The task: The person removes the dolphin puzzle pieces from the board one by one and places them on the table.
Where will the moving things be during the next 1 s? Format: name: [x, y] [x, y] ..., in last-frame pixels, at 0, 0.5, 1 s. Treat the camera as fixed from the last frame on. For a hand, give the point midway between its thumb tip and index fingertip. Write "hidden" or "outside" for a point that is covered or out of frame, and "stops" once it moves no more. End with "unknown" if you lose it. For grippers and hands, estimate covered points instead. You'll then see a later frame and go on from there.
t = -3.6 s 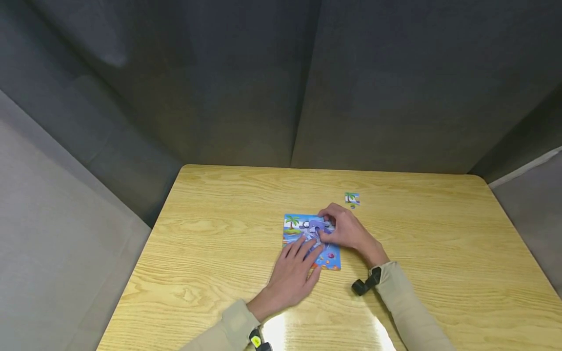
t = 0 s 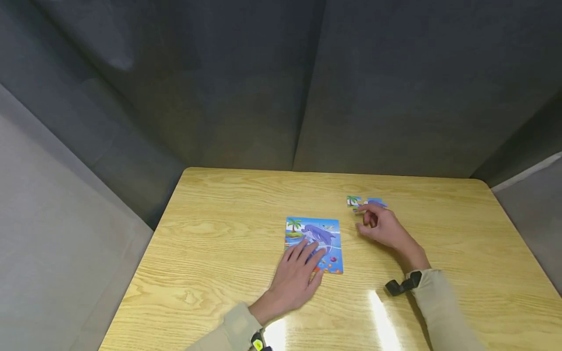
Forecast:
right hand: [363, 218] [341, 229] [341, 231]

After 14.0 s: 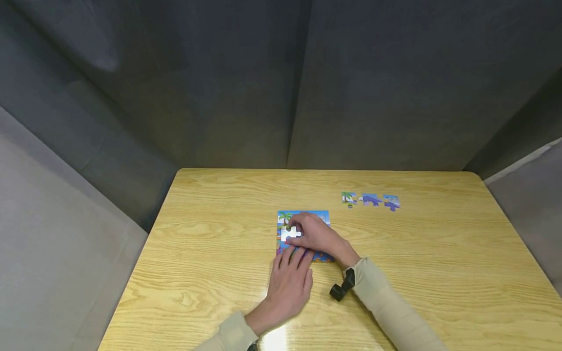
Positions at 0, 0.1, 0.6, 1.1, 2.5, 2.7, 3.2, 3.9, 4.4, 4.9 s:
blue water puzzle piece: [290, 233] [290, 233] [288, 234] [291, 233] [352, 221] stops
right hand: [295, 232] [295, 232] [296, 232] [298, 231] [357, 222] [359, 220] [362, 220] [362, 218] [344, 224] [324, 232]

